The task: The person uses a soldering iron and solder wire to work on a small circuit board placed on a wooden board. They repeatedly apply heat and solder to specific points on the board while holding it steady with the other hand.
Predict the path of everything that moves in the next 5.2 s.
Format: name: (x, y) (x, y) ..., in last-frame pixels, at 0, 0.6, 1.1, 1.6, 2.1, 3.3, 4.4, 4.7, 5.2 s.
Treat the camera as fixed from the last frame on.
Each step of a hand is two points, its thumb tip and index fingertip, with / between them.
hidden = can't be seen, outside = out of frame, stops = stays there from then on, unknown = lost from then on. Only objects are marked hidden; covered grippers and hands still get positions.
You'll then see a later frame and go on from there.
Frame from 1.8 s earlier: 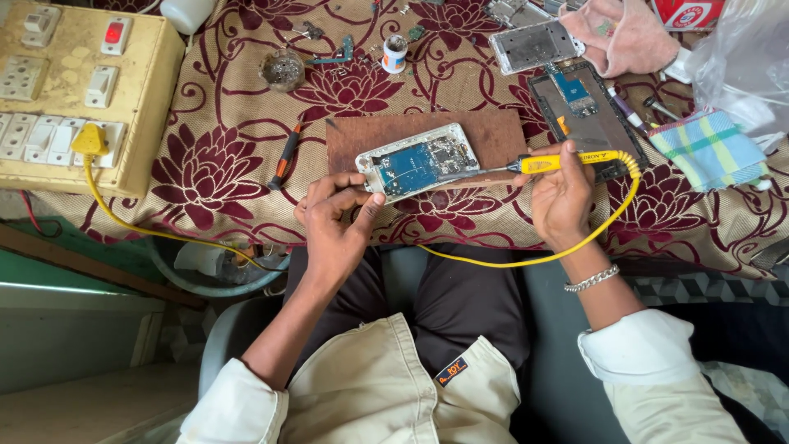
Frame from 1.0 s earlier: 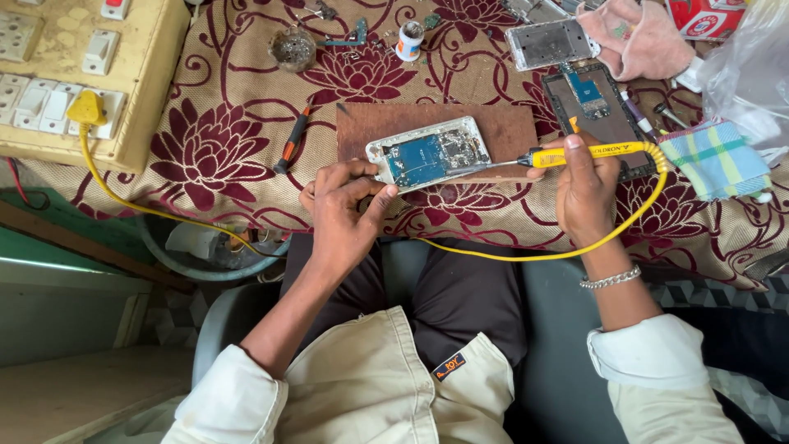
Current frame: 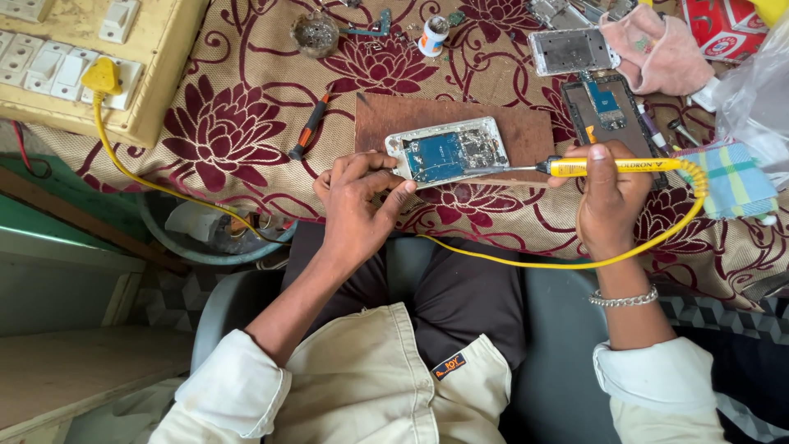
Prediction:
yellow soldering iron: (574, 168) (576, 170) (577, 173) (575, 180) (571, 185) (585, 169) stops
right hand: (599, 148)/(570, 163) (598, 149)/(579, 168) (597, 151)/(575, 167) (588, 166)/(577, 171) (578, 176)/(572, 180) (611, 153)/(589, 162) (607, 155)/(584, 165) stops

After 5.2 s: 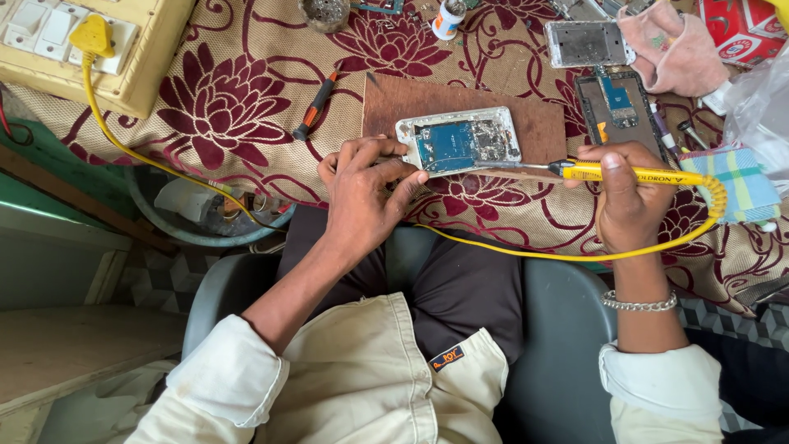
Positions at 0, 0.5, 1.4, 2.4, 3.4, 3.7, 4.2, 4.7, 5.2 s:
yellow soldering iron: (587, 171) (586, 171) (580, 186) (578, 200) stops
right hand: (613, 157)/(589, 164) (609, 157)/(588, 164) (601, 179)/(586, 174) (599, 198)/(583, 184) (593, 195)/(575, 183) (594, 195)/(575, 182) (603, 184)/(580, 180) stops

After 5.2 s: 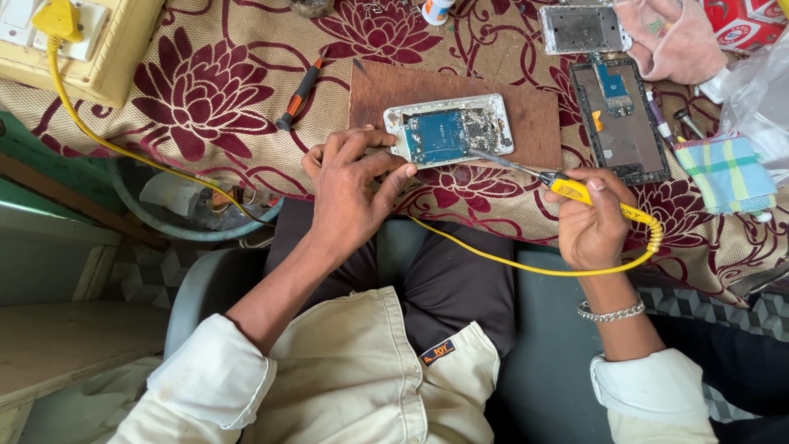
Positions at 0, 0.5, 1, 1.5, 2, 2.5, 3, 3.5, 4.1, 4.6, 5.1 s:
thin solder wire: (441, 162) (441, 162) (440, 161) (438, 161) (439, 157) (436, 144) stops
left hand: (411, 176)/(402, 168) (411, 176)/(402, 167) (411, 176)/(402, 167) (411, 176)/(401, 167) (411, 174)/(405, 163) (419, 156)/(402, 148) (422, 156)/(405, 146) (422, 158)/(406, 147) (419, 159)/(404, 150) stops

